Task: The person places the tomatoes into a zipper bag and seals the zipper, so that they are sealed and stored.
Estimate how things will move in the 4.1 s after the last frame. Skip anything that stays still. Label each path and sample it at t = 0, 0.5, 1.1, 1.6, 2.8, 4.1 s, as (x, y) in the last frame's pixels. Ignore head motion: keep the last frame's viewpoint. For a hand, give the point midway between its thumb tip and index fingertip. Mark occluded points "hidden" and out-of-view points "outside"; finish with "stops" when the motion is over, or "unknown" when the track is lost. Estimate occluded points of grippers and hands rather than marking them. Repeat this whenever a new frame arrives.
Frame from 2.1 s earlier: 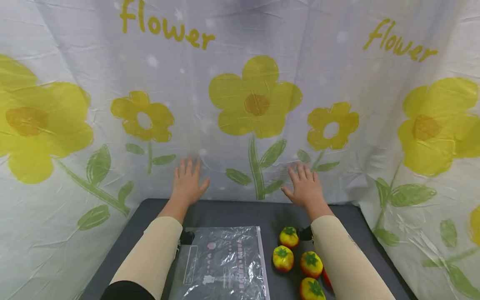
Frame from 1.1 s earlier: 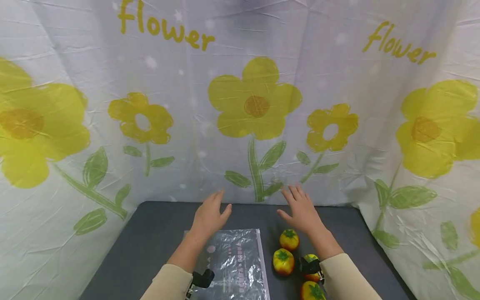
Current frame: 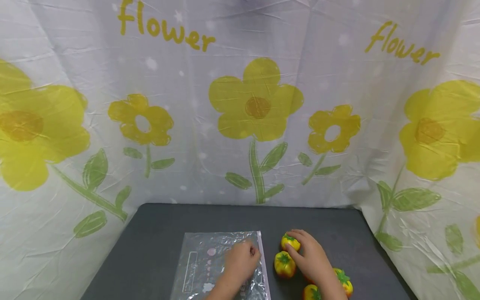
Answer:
clear plastic zipper bag: (219, 268) (221, 266) (221, 265) (220, 264) (222, 264) (223, 257)
left hand: (251, 254) (261, 273) (260, 274) (256, 273) (250, 278) (233, 259)
right hand: (280, 240) (286, 248) (286, 252) (279, 258) (263, 279) (266, 280)

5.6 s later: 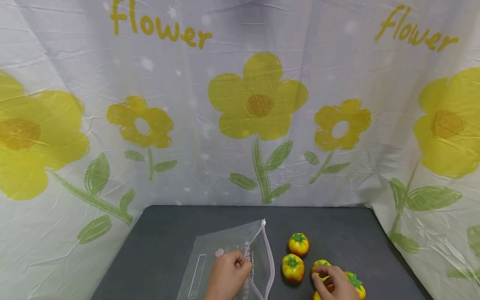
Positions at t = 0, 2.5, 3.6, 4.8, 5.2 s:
mostly red tomato: (355, 287) hidden (311, 261) (270, 263) (263, 266)

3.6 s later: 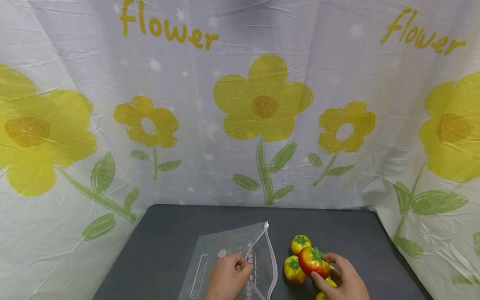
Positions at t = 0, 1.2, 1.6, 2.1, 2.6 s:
mostly red tomato: (314, 263) (272, 264) (266, 267) (263, 269) (258, 274)
right hand: (310, 264) (270, 264) (261, 267) (259, 269) (266, 265)

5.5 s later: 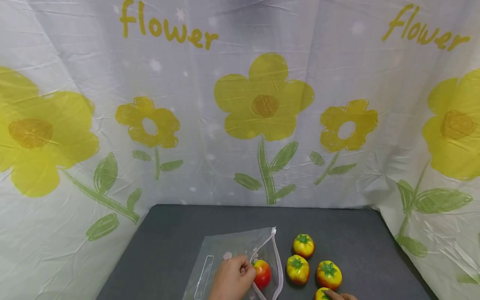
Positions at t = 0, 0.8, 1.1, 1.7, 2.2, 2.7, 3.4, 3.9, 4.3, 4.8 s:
yellow-red tomato: hidden hidden hidden (307, 270) (291, 270) (280, 272) (271, 273) (272, 278) (272, 286) (271, 288)

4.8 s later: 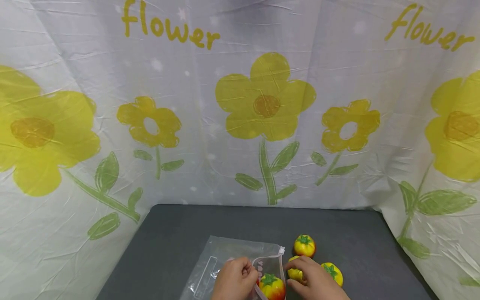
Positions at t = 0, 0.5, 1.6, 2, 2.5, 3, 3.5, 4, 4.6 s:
yellow-red tomato: (331, 275) (328, 275) (330, 277) (330, 280) (318, 286) (306, 287) (294, 287) (282, 285) (279, 284)
right hand: (282, 275) (312, 269) (322, 279) (320, 280) (313, 285) unknown

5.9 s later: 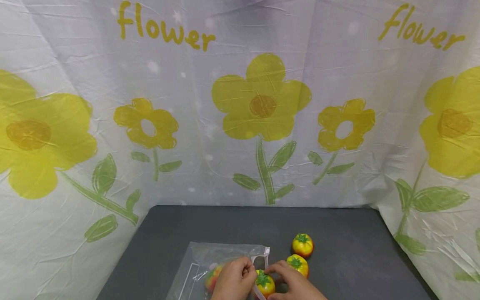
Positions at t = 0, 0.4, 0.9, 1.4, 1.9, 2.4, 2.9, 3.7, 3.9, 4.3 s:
yellow-red tomato: (298, 267) (298, 267) (298, 267) (298, 267) (296, 267) (297, 265) (295, 274) (287, 291) (283, 291) (275, 289)
right hand: (263, 283) (262, 284) (264, 284) (276, 272) (290, 266) (290, 268) (290, 274) (287, 293) (283, 293) (274, 291)

